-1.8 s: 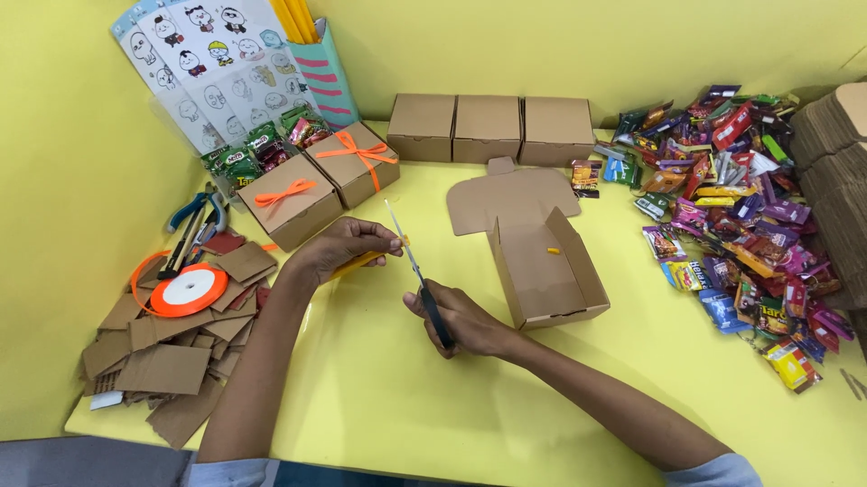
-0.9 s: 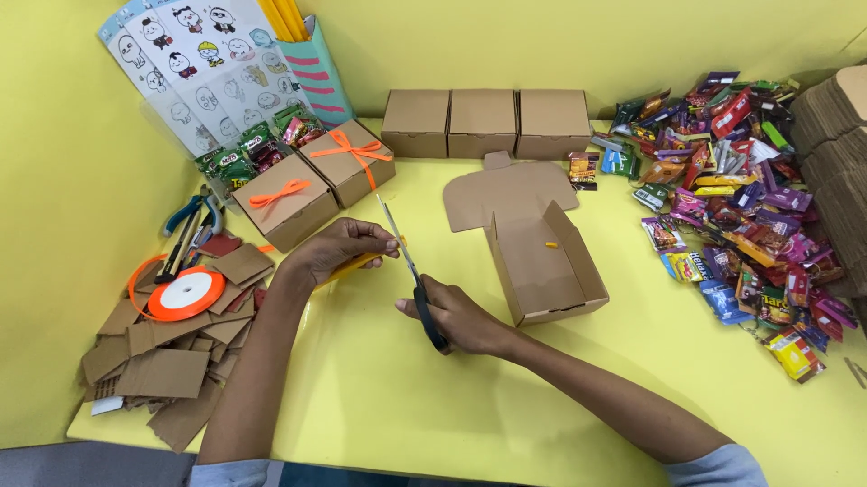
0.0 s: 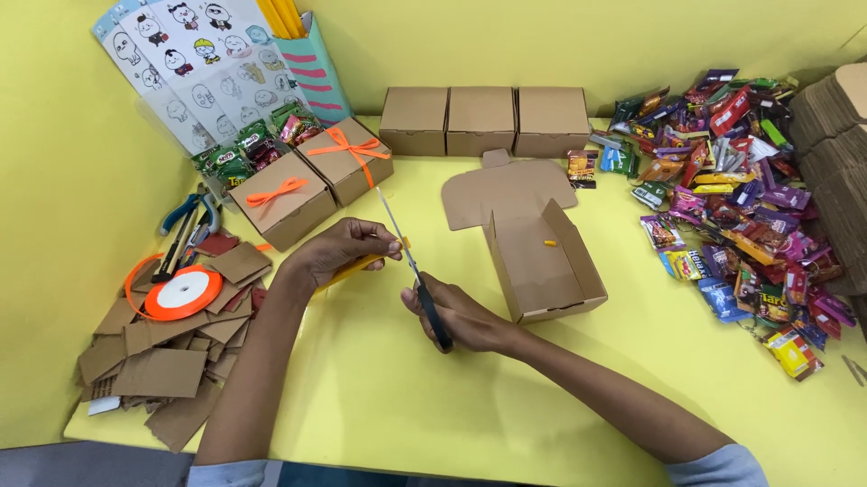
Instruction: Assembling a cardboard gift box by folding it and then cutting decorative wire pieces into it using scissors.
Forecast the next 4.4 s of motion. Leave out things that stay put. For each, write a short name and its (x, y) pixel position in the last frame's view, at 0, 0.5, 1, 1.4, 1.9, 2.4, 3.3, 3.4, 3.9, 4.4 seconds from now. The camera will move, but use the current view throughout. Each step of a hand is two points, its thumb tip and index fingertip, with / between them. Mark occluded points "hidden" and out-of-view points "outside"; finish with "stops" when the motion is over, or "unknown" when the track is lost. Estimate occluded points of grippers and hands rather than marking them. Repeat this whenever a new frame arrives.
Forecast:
left hand: (399, 251)/(399, 246) (395, 244)/(396, 238) (392, 234)/(394, 227) (389, 233)/(387, 226) (392, 238)/(378, 222) (392, 240)/(373, 219) (389, 246)/(369, 220) stops
right hand: (400, 289)/(418, 311) (407, 280)/(419, 301) (417, 282)/(417, 302) (414, 286)/(407, 302) (410, 284)/(411, 305) (403, 295)/(417, 313) (402, 304)/(418, 314) (402, 303)/(416, 313) stops

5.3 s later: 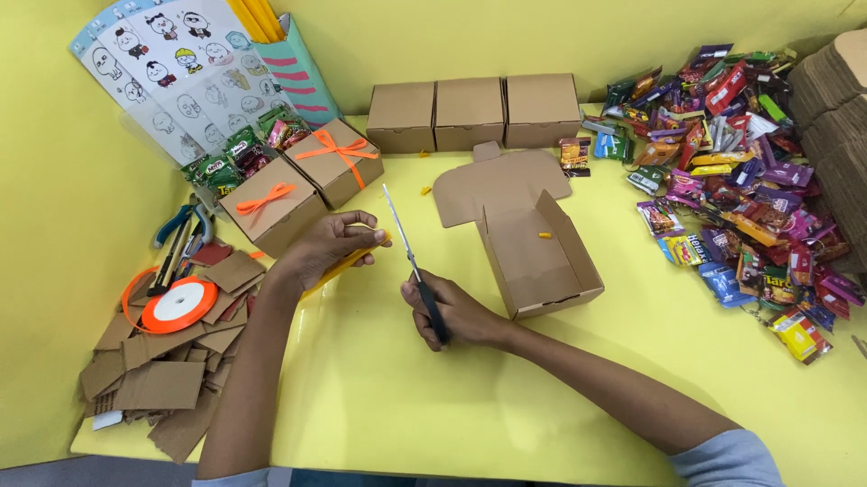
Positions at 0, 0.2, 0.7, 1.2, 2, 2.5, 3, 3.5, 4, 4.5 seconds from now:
long yellow wire strip bundle: (339, 268) (339, 263) (338, 256) (340, 247) (342, 245) (343, 249) (347, 250) (345, 250) (336, 254) (343, 256)
left hand: (384, 240)/(370, 227) (384, 236)/(386, 228) (377, 229)/(380, 224) (374, 223)/(376, 219) (374, 225)/(371, 222) (378, 229)/(374, 227) (381, 232)/(378, 228) (379, 233)/(377, 230) (376, 236)/(378, 232) (384, 236)/(387, 235)
right hand: (400, 284)/(414, 303) (397, 303)/(410, 311) (396, 322)/(408, 308) (411, 295)/(404, 287) (413, 287)/(415, 304) (413, 292)/(414, 306) (408, 291)/(410, 306) (401, 301)/(414, 313) stops

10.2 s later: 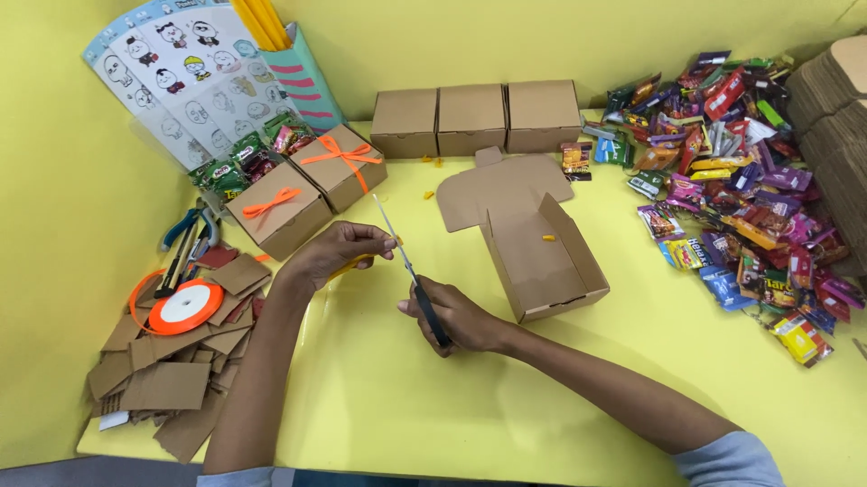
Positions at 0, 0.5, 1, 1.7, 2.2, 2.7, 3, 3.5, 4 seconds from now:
black-handled scissors: (413, 276) (409, 274) (409, 274) (411, 274) (413, 270) (416, 263) (402, 242) (375, 234) (377, 252)
long yellow wire strip bundle: (348, 265) (337, 271) (338, 270) (344, 265) (333, 263) (305, 242) (302, 238) (299, 237) (312, 244)
left hand: (394, 247)/(397, 246) (390, 252)/(394, 247) (389, 250)/(394, 245) (393, 250)/(398, 244) (386, 245)/(390, 242) (352, 220)/(358, 209) (347, 219)/(354, 208) (342, 224)/(354, 212) (362, 209)/(374, 194)
right hand: (401, 303)/(414, 312) (396, 292)/(408, 305) (396, 301)/(409, 307) (395, 291)/(408, 304) (394, 289)/(411, 305) (418, 294)/(434, 266) (408, 275)/(411, 252) (350, 281)/(368, 267) (556, 249)/(552, 234)

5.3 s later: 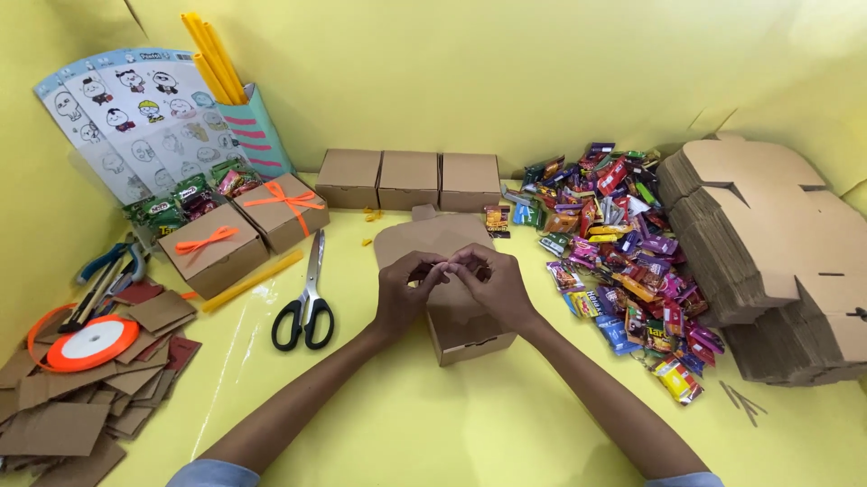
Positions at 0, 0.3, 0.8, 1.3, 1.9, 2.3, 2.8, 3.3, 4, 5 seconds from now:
small yellow wire piece: (447, 268) (447, 266) (450, 264) (450, 264) (453, 268) (457, 266) (459, 270) (450, 263) (463, 261) (464, 257)
right hand: (451, 267)/(449, 262) (453, 261)/(450, 260) (456, 260)/(450, 263) (455, 261)/(450, 263) (462, 266)/(455, 270) (465, 264)/(460, 270) (469, 261)/(460, 273) (446, 264)/(445, 262) (453, 261)/(449, 269) (471, 252)/(461, 267)

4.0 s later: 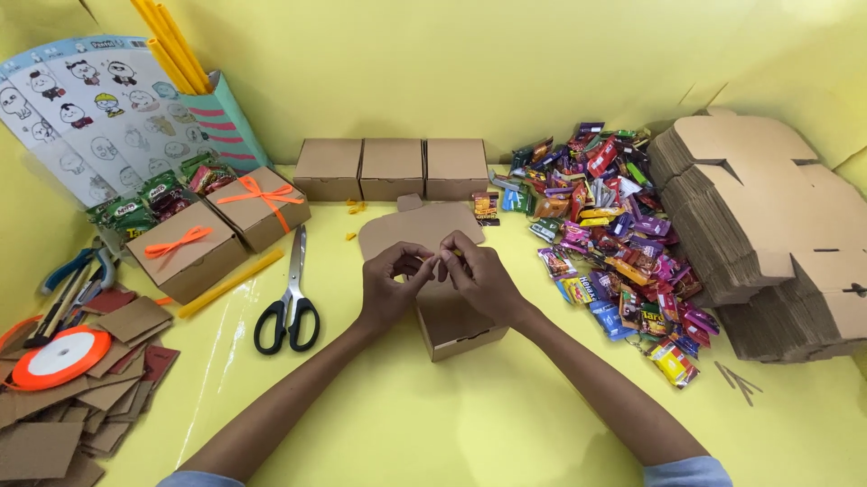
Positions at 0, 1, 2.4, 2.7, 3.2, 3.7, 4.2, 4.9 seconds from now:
small yellow wire piece: (452, 252) (453, 247) (464, 249) (461, 251) (447, 254) (449, 256) (471, 251) (464, 230)
right hand: (442, 253)/(438, 262) (460, 243)/(450, 259) (444, 254)/(458, 260) (454, 256)/(460, 257) (456, 250)/(446, 246) (451, 251)/(445, 259) (452, 241)/(469, 267) (466, 237)/(465, 236)

